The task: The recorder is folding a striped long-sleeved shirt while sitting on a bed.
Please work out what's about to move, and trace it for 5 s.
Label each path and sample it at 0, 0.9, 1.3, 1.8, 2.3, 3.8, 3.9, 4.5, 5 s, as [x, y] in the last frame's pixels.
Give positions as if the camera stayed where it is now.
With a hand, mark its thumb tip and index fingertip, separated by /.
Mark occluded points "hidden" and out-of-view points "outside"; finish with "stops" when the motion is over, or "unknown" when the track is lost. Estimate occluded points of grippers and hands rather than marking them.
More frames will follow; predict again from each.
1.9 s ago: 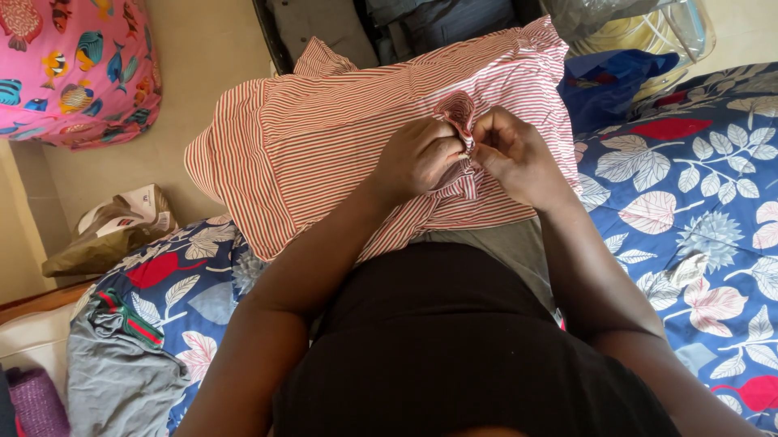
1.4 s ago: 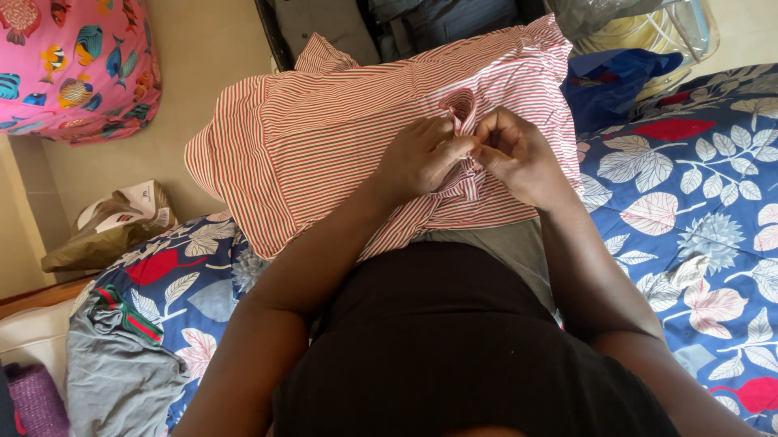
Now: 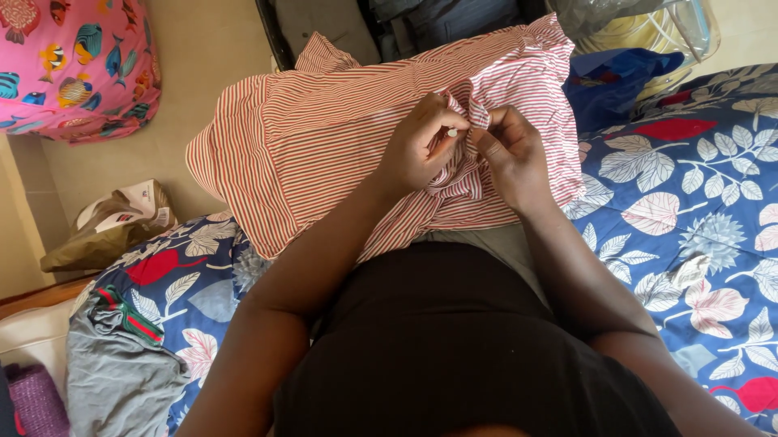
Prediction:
right hand: [478, 133]/[479, 129] [481, 128]/[478, 137] [481, 129]/[482, 145] [475, 129]/[478, 133] [480, 123]/[477, 127] [475, 133]/[479, 124] [474, 135]/[477, 123] [468, 141]/[468, 125] [471, 145]/[470, 131]

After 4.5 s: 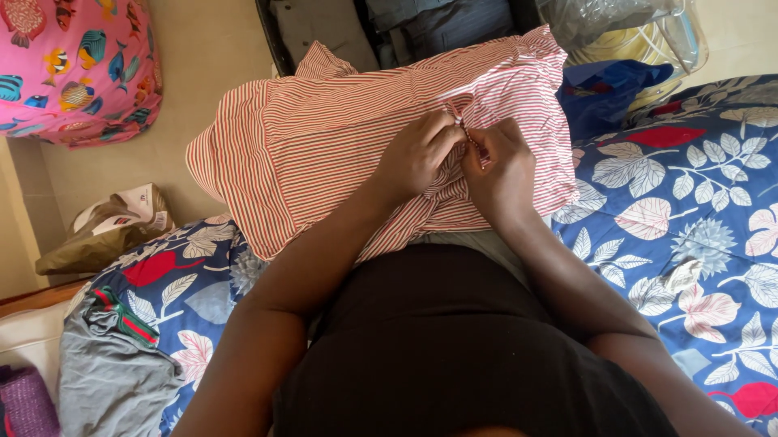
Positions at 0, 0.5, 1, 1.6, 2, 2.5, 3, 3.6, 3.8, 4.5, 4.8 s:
left hand: [450, 146]/[459, 135] [450, 143]/[473, 120] [458, 140]/[462, 129] [466, 148]/[460, 134] [459, 157]/[453, 145] [465, 157]/[460, 143] [464, 158]/[459, 147] [466, 156]/[458, 151] [467, 154]/[457, 150] stops
right hand: [471, 147]/[471, 132] [474, 151]/[473, 138] [469, 147]/[471, 130] [468, 149]/[475, 136] [469, 157]/[472, 145] [465, 162]/[473, 159] [464, 165]/[477, 167] [476, 162]/[480, 146] [473, 160]/[479, 146] [478, 159]/[481, 150] [471, 159]/[479, 151]

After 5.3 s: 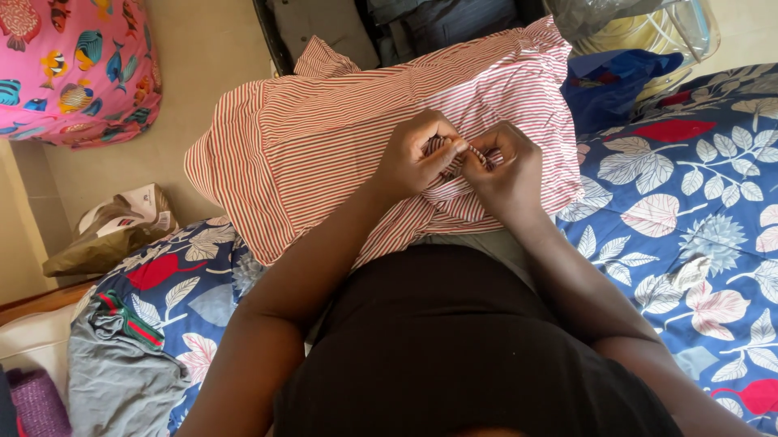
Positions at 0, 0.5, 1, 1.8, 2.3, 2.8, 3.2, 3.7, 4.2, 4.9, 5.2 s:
left hand: [462, 148]/[454, 147] [455, 155]/[459, 147] [468, 150]/[462, 139] [464, 136]/[447, 135] [458, 136]/[461, 124] [455, 137]/[455, 114] [448, 129]/[455, 107] [462, 144]/[470, 135] [466, 137]/[460, 149] [469, 144]/[466, 144] [460, 141]/[463, 107]
right hand: [468, 154]/[476, 150] [470, 152]/[482, 148] [477, 146]/[482, 147] [483, 143]/[491, 140] [477, 149]/[486, 148] [484, 141]/[497, 142] [486, 143]/[497, 145] [478, 152]/[489, 148] [477, 151]/[486, 149] [486, 145]/[494, 141] [485, 136]/[494, 126]

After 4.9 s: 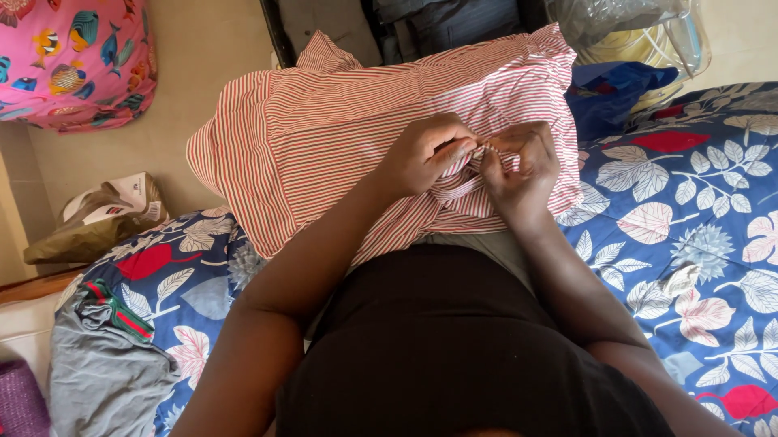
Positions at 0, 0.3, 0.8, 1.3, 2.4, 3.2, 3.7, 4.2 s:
red and white striped shirt: [372, 132] [372, 134] [370, 133] [371, 135] [384, 138] [417, 140] [392, 165] [385, 148]
left hand: [473, 148]/[470, 148] [466, 145]/[470, 111] [435, 135]/[446, 118] [441, 114]/[442, 113] [469, 151]/[453, 153] [427, 189]/[408, 173] [303, 273]/[304, 223] [242, 211]/[239, 212]
right hand: [490, 149]/[499, 146] [490, 141]/[500, 131] [470, 160]/[464, 130] [479, 131]/[489, 125] [606, 88]/[615, 57] [757, 65]/[740, 41] unknown

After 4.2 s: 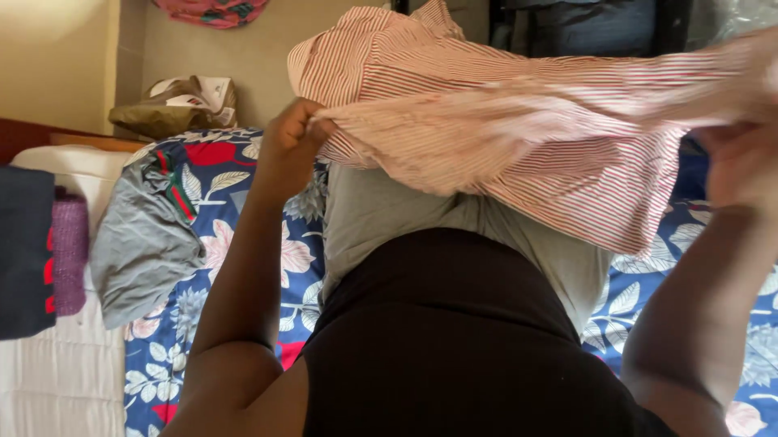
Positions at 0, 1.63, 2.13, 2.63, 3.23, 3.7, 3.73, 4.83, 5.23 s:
red and white striped shirt: [498, 121] hidden [481, 172] [487, 142] [496, 146] [495, 151] [497, 152] [489, 149] [487, 146]

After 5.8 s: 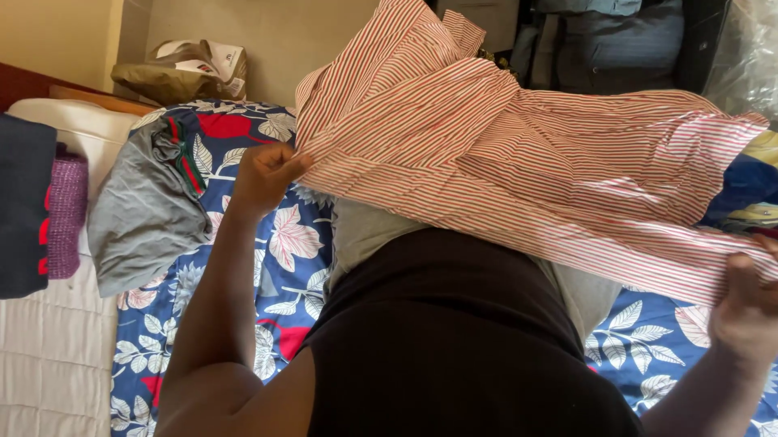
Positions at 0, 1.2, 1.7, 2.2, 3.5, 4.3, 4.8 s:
red and white striped shirt: [517, 155] [523, 163] [516, 166] [522, 155] [492, 149] [499, 158] [506, 157]
left hand: [307, 159]/[294, 177] [317, 181]/[297, 190] [353, 154]/[336, 119] [420, 189]/[399, 125] [423, 191]/[403, 128] [345, 157]/[346, 147] [341, 154]/[327, 155]
right hand: [726, 264]/[733, 255] [719, 240]/[719, 256] [722, 204]/[721, 226] [720, 206]/[723, 206] [523, 32]/[537, 34] [610, 246]/[603, 218] [693, 236]/[723, 220]

